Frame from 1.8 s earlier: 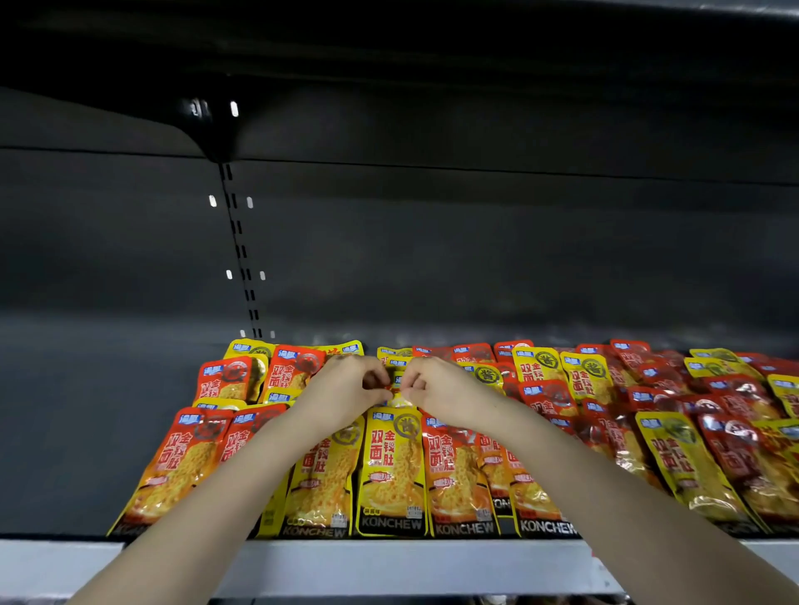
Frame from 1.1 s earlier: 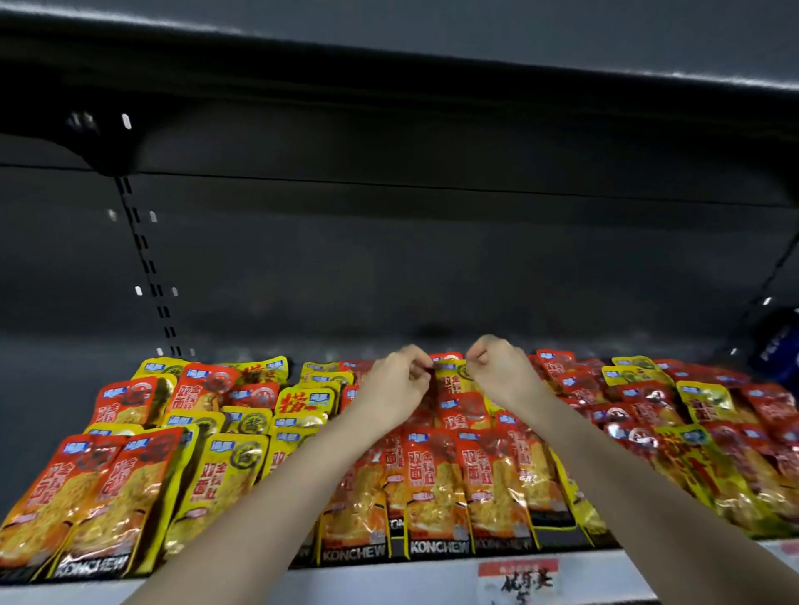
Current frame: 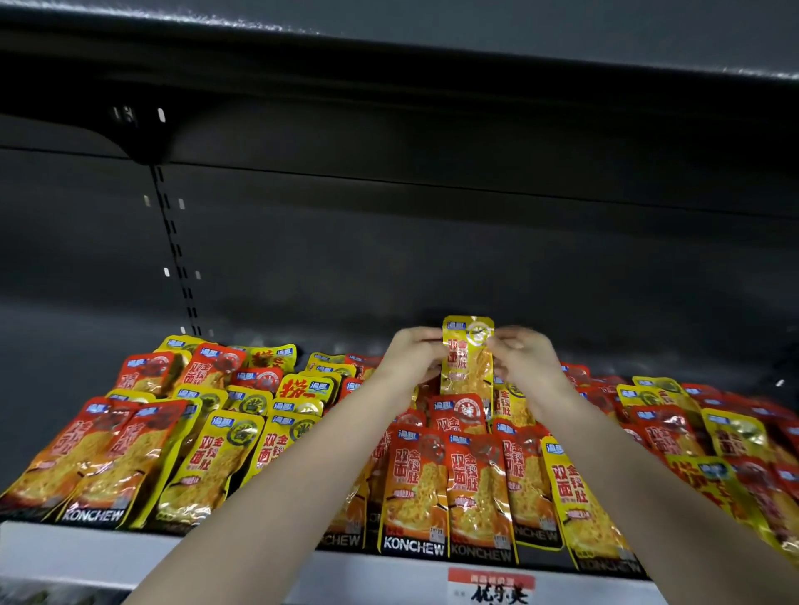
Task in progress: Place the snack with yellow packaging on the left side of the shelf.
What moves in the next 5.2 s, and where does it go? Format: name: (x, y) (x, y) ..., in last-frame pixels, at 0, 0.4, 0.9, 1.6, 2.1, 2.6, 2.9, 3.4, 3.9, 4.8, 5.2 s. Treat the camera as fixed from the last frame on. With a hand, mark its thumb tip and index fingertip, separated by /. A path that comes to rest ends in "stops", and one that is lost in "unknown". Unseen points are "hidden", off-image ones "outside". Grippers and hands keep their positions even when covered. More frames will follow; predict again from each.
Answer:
yellow snack packet: (467, 359) (424, 321) (286, 355) (227, 434) (207, 464) stops
red snack packet: (256, 379) (256, 379) (256, 379) (256, 379) (256, 379) (256, 379) (256, 379) (256, 379) (256, 379) (273, 373) (271, 361)
left hand: (449, 352)/(454, 338) (411, 305)/(416, 306) (286, 320)/(284, 322) (227, 394)/(237, 375) (218, 416)/(237, 385) (219, 407)/(233, 399) (227, 390)/(226, 395) (229, 393)/(234, 400) (232, 366)/(248, 372) (262, 351)/(267, 331) (256, 343)/(250, 326)
right hand: (486, 338)/(485, 336) (448, 296)/(445, 291) (320, 325)/(315, 323) (268, 388)/(265, 373) (242, 412)/(244, 398) (257, 403)/(260, 407) (273, 403)/(260, 420) (258, 392)/(256, 392) (270, 375)/(267, 387) (281, 351)/(285, 359) (295, 324)/(296, 330)

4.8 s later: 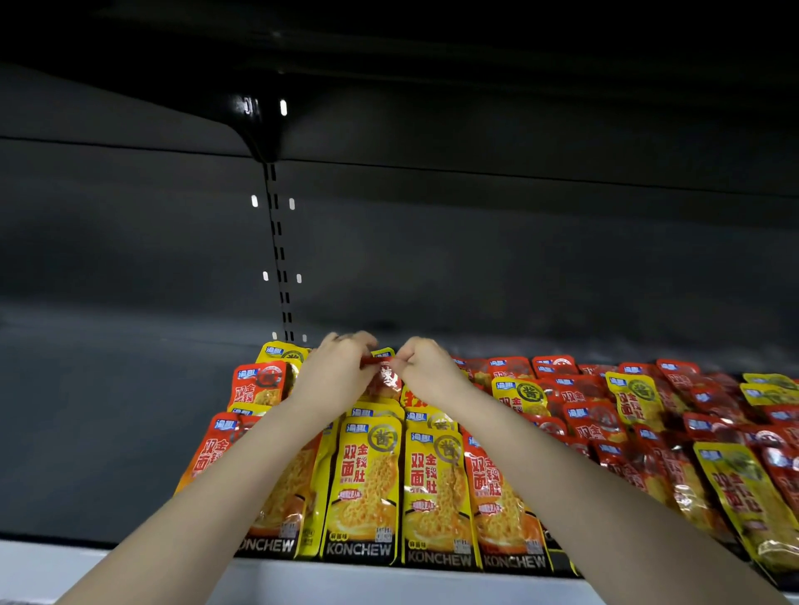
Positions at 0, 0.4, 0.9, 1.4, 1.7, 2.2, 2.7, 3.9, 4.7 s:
red snack packet: (385, 380) (381, 367) (391, 319) (508, 352) (589, 361) (631, 363) (646, 374) (652, 391) (644, 400)
left hand: (377, 358)/(376, 336) (369, 349)/(355, 331) (382, 298)/(379, 293) (495, 322)/(488, 320) (573, 330)/(567, 329) (608, 339)/(606, 337) (622, 350)/(610, 345) (628, 368)/(612, 356) (602, 376)/(602, 362)
right hand: (394, 357)/(395, 365) (409, 329)/(406, 335) (412, 296)/(405, 309) (523, 318)/(505, 333) (600, 330)/(580, 346) (629, 330)/(619, 333) (649, 346)/(641, 349) (649, 367)/(647, 372) (642, 375)/(638, 368)

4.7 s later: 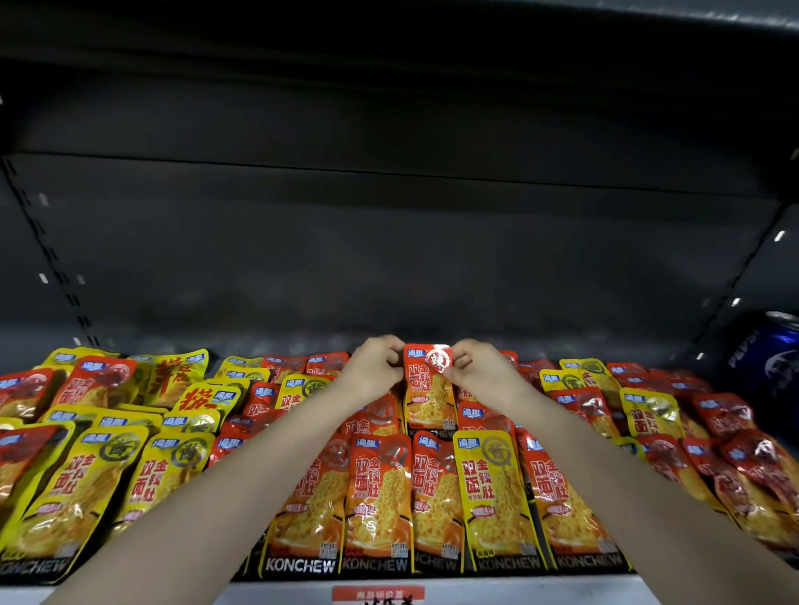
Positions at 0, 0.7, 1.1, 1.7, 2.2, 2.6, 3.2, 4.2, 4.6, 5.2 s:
red snack packet: (429, 390) (429, 396) (430, 402) (429, 404) stops
yellow snack packet: hidden (414, 339) (401, 308) (408, 302) (428, 353) (397, 357) (273, 382) (121, 425) (107, 460) (93, 489)
left hand: (405, 368)/(411, 354) (386, 322)/(393, 316) (357, 286)/(365, 280) (357, 283)/(363, 272) (391, 313)/(391, 305) (373, 330)/(385, 335) (246, 353)/(261, 360) (99, 390)/(106, 389) (92, 420)/(107, 384) (81, 450)/(113, 398)
right hand: (440, 366)/(442, 359) (443, 373)/(447, 384) (440, 385)/(449, 393) (441, 394)/(459, 404) (432, 337)/(417, 352) (408, 339)/(386, 350) (289, 359)/(271, 363) (146, 407)/(139, 372) (130, 417)/(147, 401) (111, 445)/(108, 434)

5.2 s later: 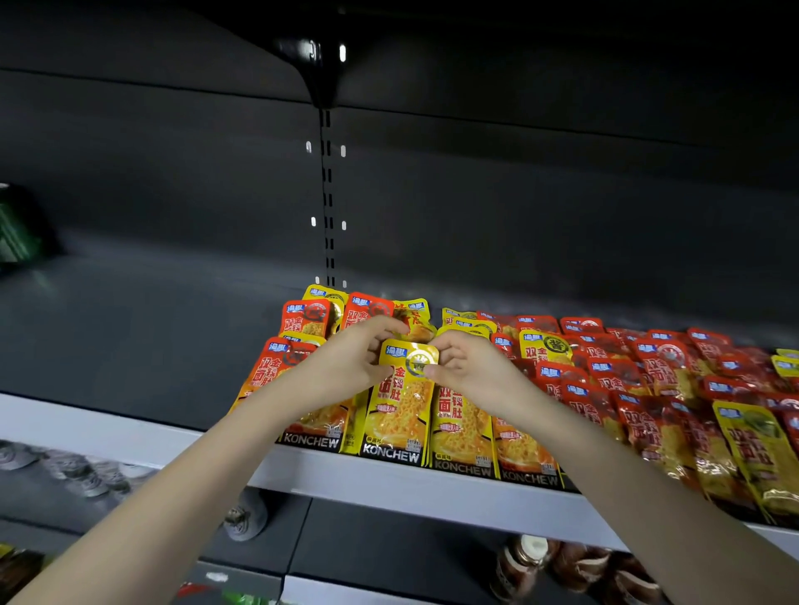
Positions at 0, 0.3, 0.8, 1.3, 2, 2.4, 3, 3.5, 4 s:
red snack packet: (367, 312) (367, 312) (367, 312) (367, 312) (367, 312) (368, 314) (369, 318) (369, 302) (404, 273)
left hand: (394, 369)/(413, 329) (400, 363)/(415, 332) (408, 350)/(420, 331) (412, 349)/(422, 339) (404, 344)/(416, 328) (373, 305)/(384, 297) (354, 303)/(348, 284) (358, 279)/(359, 273) (389, 244)/(389, 237)
right hand: (419, 368)/(418, 358) (423, 364)/(421, 364) (432, 358)/(417, 349) (434, 347)/(422, 348) (429, 326)/(422, 336) (430, 317)/(420, 325) (386, 316)/(398, 342) (391, 299)/(391, 312) (414, 256)/(407, 253)

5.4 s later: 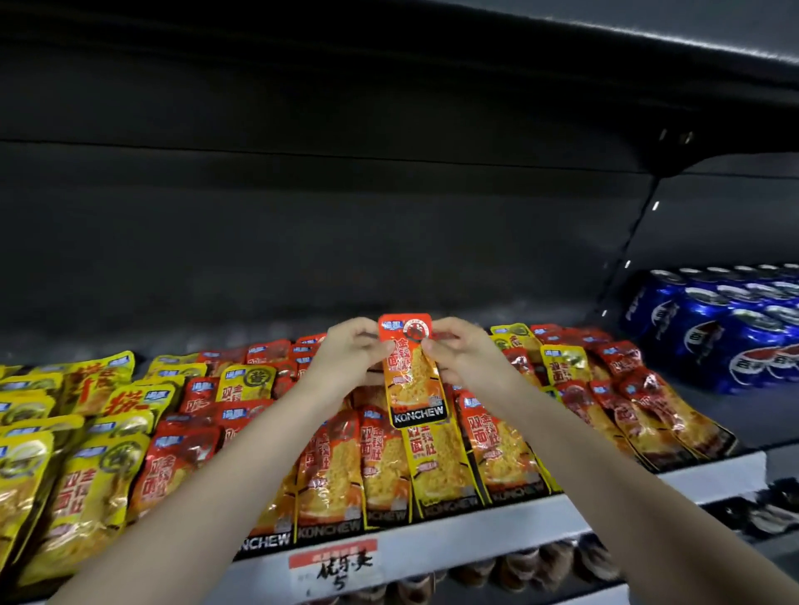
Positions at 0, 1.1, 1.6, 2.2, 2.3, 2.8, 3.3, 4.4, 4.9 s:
red snack packet: (411, 371) (419, 439) stops
yellow snack packet: (439, 462) hidden hidden (431, 380) (431, 378) (432, 350) (401, 324) (88, 368) outside
left hand: (394, 341)/(396, 339) (416, 414)/(412, 407) (415, 405)/(410, 425) (399, 366)/(421, 376) (401, 365)/(421, 370) (418, 334)/(424, 339) (376, 307)/(387, 305) (96, 342)/(117, 345) outside
right hand: (419, 340)/(418, 332) (437, 412)/(438, 394) (450, 400)/(448, 406) (454, 382)/(444, 381) (452, 375)/(444, 372) (453, 310)/(445, 307) (415, 304)/(398, 312) (146, 346)/(115, 348) (22, 385)/(15, 352)

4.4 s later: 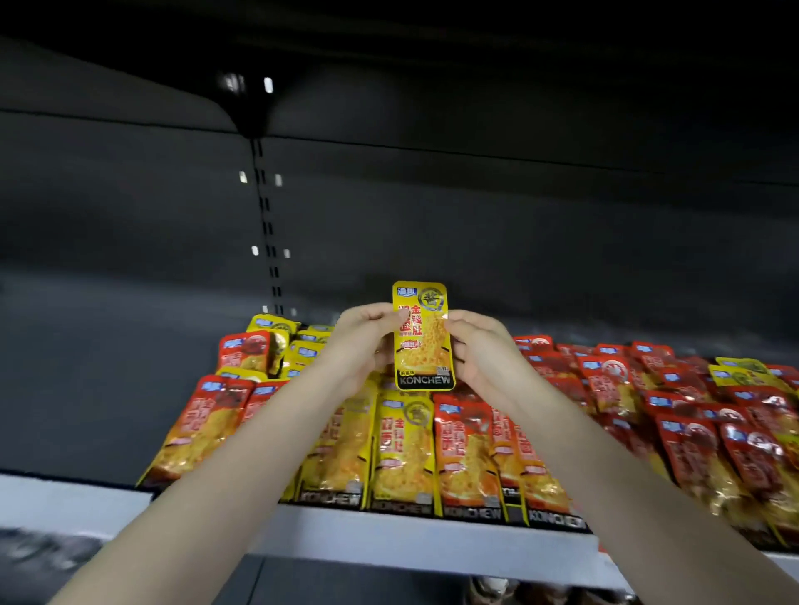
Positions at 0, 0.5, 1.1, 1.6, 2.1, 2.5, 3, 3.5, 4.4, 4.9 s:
yellow snack packet: (422, 336) (328, 347) (286, 391) (265, 429) (267, 430) (266, 430) (264, 432) (267, 421) stops
red snack packet: (262, 402) (262, 402) (262, 402) hidden hidden hidden (311, 378) (309, 339) (442, 340) (601, 367)
left hand: (408, 315)/(416, 319) (319, 324)/(325, 319) (279, 361)/(286, 334) (265, 395)/(273, 367) (268, 378)/(278, 370) (272, 376)/(278, 372) (281, 365)/(280, 361) (296, 320)/(300, 317) (431, 322)/(433, 315) (594, 346)/(590, 338)
right hand: (442, 324)/(425, 322) (352, 340)/(344, 313) (309, 353)/(313, 339) (289, 378)/(291, 363) (300, 377)/(293, 370) (312, 380)/(314, 391) (325, 323)/(318, 330) (334, 285)/(329, 287) (472, 311)/(451, 320) (634, 340)/(607, 346)

